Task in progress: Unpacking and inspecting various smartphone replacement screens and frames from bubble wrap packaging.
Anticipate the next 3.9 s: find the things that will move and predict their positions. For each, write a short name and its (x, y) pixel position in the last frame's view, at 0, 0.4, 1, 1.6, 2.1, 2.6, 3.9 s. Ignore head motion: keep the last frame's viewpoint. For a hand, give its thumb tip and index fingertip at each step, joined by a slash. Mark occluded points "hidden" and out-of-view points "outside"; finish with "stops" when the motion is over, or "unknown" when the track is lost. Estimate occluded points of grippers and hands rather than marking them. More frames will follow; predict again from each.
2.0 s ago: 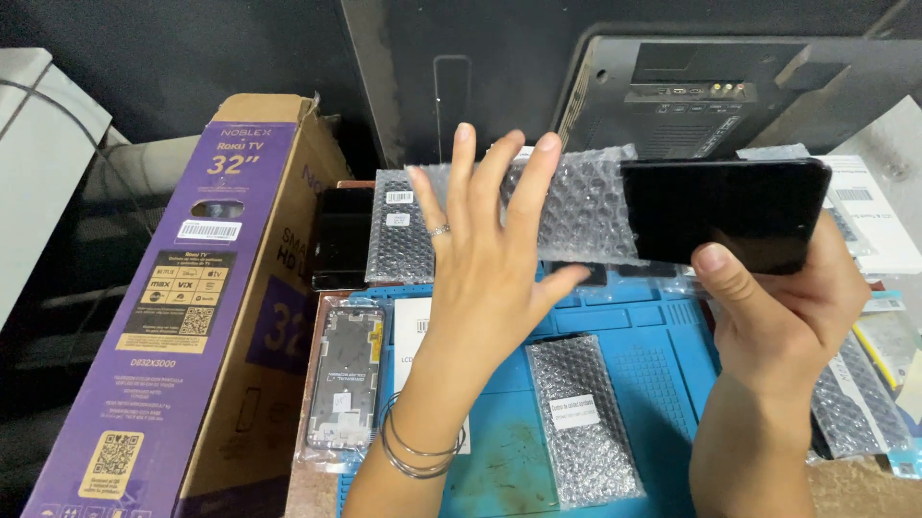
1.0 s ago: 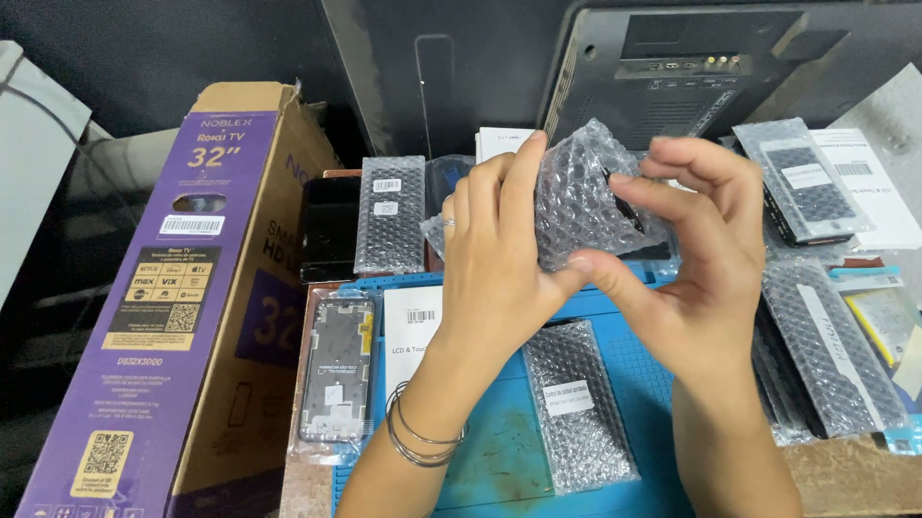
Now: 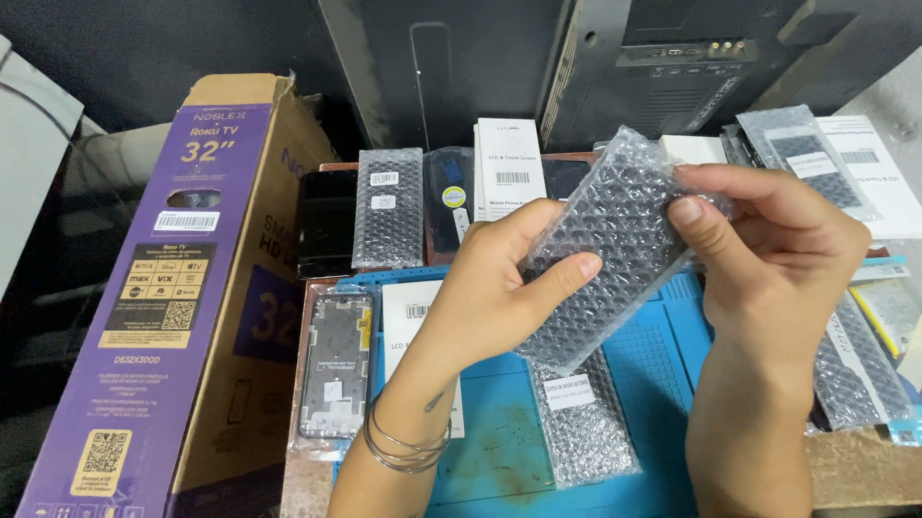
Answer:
black phone screen: (605, 252) (617, 244) (628, 230) (682, 267) (591, 331) (491, 192) (505, 172)
clear bubble wrap sleeve: (605, 248) (616, 239) (627, 227) (668, 269) (577, 318) (478, 195) (505, 175)
left hand: (593, 258)/(593, 233) (592, 250)/(591, 223) (593, 255)/(595, 218) (579, 302)/(611, 249) (504, 338)/(559, 299) (462, 287)/(401, 262) (484, 212)/(481, 184)
right hand: (675, 199)/(699, 167) (669, 201)/(708, 142) (685, 222)/(729, 161) (723, 282)/(804, 273) (709, 432)/(824, 374) (580, 306)/(625, 243) (522, 209)/(545, 191)

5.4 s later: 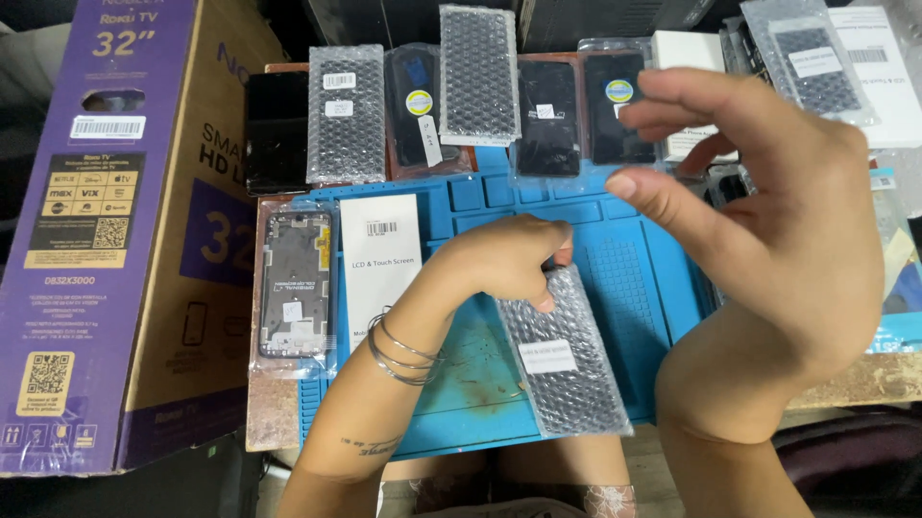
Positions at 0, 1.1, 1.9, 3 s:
bubble wrap sleeve with quality-control label: (560, 353) (530, 26) outside (538, 22)
phone screen frame with copper foil: (560, 350) (537, 7) hidden (551, 5)
left hand: (547, 312)/(561, 260) (461, 156)/(496, 143) (451, 155)/(516, 114) (488, 175)/(503, 110)
right hand: (615, 184)/(647, 87) (570, 196)/(595, 91) (572, 203)/(596, 93) (724, 97)/outside

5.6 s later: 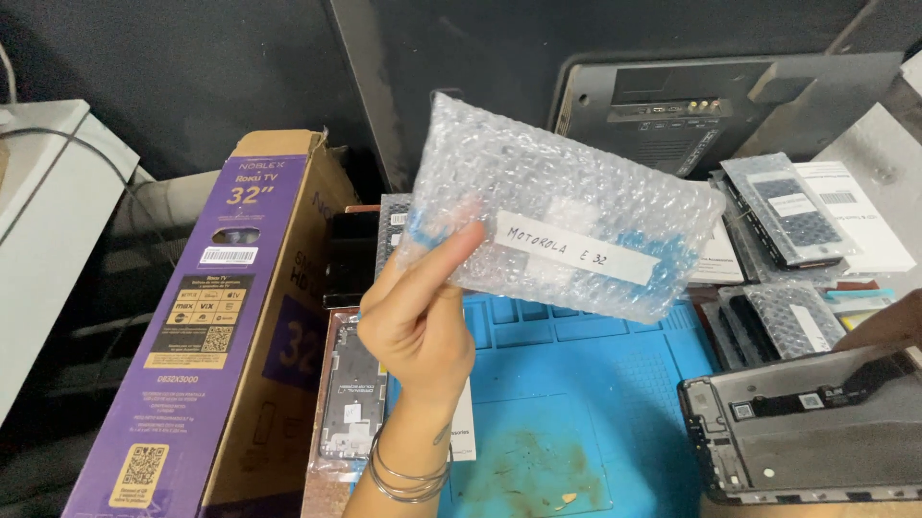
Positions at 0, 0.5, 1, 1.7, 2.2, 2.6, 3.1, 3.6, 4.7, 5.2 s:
bubble wrap sleeve with quality-control label: (559, 216) (581, 286) (589, 358) (642, 423) stops
phone screen frame with copper foil: hidden hidden (848, 377) (708, 325) (686, 379) (668, 388) (648, 383) (636, 390) (626, 384) (612, 364)
left hand: (442, 272)/(467, 233) (580, 382)/(570, 320) (606, 432)/(578, 365) (642, 345)/(677, 337) (660, 418)/(705, 372) (632, 432)/(698, 380) (624, 371)/(557, 281) (584, 417)/(555, 303) (588, 376)/(557, 277) (574, 357)/(541, 251)

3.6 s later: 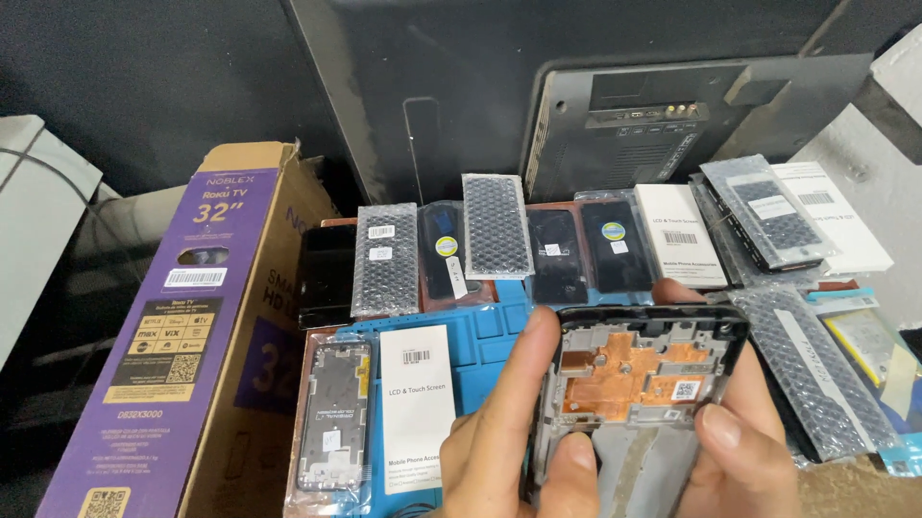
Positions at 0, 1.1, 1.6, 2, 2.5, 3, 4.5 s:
phone screen frame with copper foil: (631, 432) (620, 425) (604, 403) (614, 410) (592, 398) (582, 380) (521, 397)
left hand: (576, 455)/(541, 331) (578, 419)/(541, 307) (563, 397)/(524, 278) (569, 409)/(527, 293) (557, 393)/(511, 276) (550, 377)/(506, 262) (503, 388)/(478, 329)
right hand: (698, 429)/(668, 297) (701, 405)/(655, 286) (657, 411)/(634, 266) (650, 416)/(636, 279) (625, 397)/(610, 291) (617, 375)/(600, 289) (539, 388)/(522, 376)

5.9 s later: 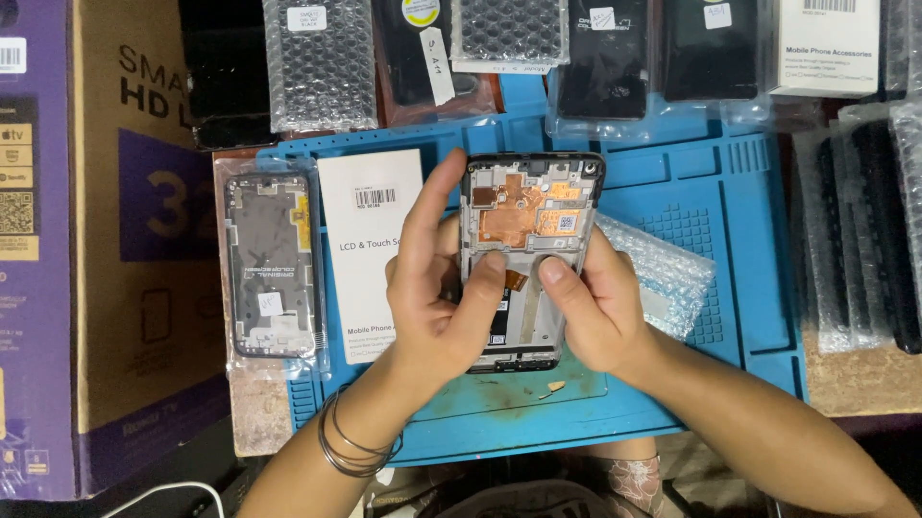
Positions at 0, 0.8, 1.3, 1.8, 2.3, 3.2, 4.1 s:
phone screen frame with copper foil: (524, 262) (524, 261) (526, 264) (526, 264) (541, 248) (637, 193) (562, 234)
left hand: (494, 252)/(450, 162) (491, 251)/(450, 158) (492, 258)/(450, 163) (493, 262)/(451, 165) (519, 291)/(470, 149) (573, 334)/(581, 346) (525, 249)/(476, 179)
right hand: (552, 266)/(536, 217) (552, 270)/(533, 220) (551, 272)/(534, 222) (552, 273)/(534, 223) (574, 257)/(555, 214) (671, 204)/(655, 162) (585, 256)/(574, 209)

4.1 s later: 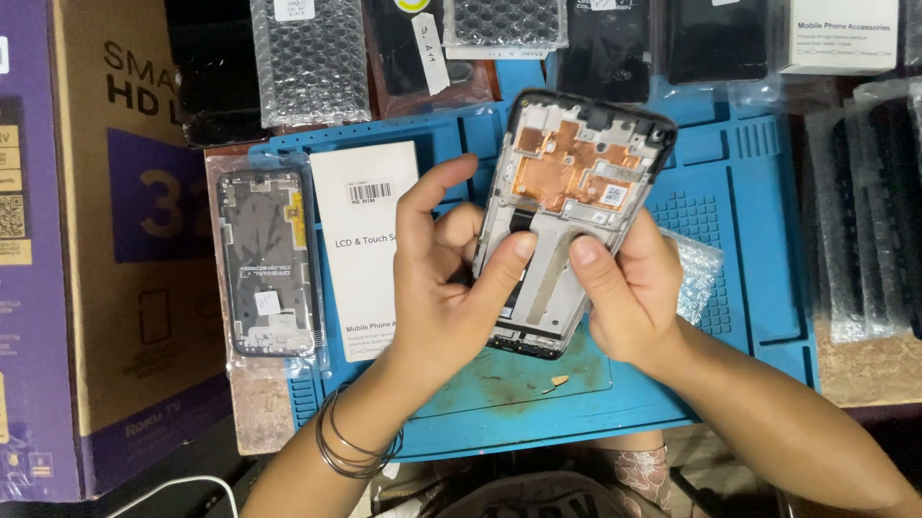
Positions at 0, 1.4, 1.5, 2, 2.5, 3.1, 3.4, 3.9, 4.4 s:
phone screen frame with copper foil: (562, 226) (557, 222) (558, 221) (554, 233) (542, 220) (536, 216) (547, 204) (564, 189) (652, 165)
left hand: (523, 242)/(471, 170) (519, 269)/(508, 179) (520, 274)/(506, 174) (510, 252)/(510, 199) (504, 243)/(489, 167) (506, 231)/(487, 160) (522, 227)/(484, 149) (507, 230)/(527, 195) (554, 273)/(540, 201)
right hand: (586, 248)/(575, 199) (629, 212)/(574, 186) (632, 209)/(578, 187) (637, 226)/(574, 205) (615, 228)/(555, 215) (601, 209)/(555, 187) (609, 198)/(566, 187) (613, 208)/(577, 181) (679, 199)/(663, 173)

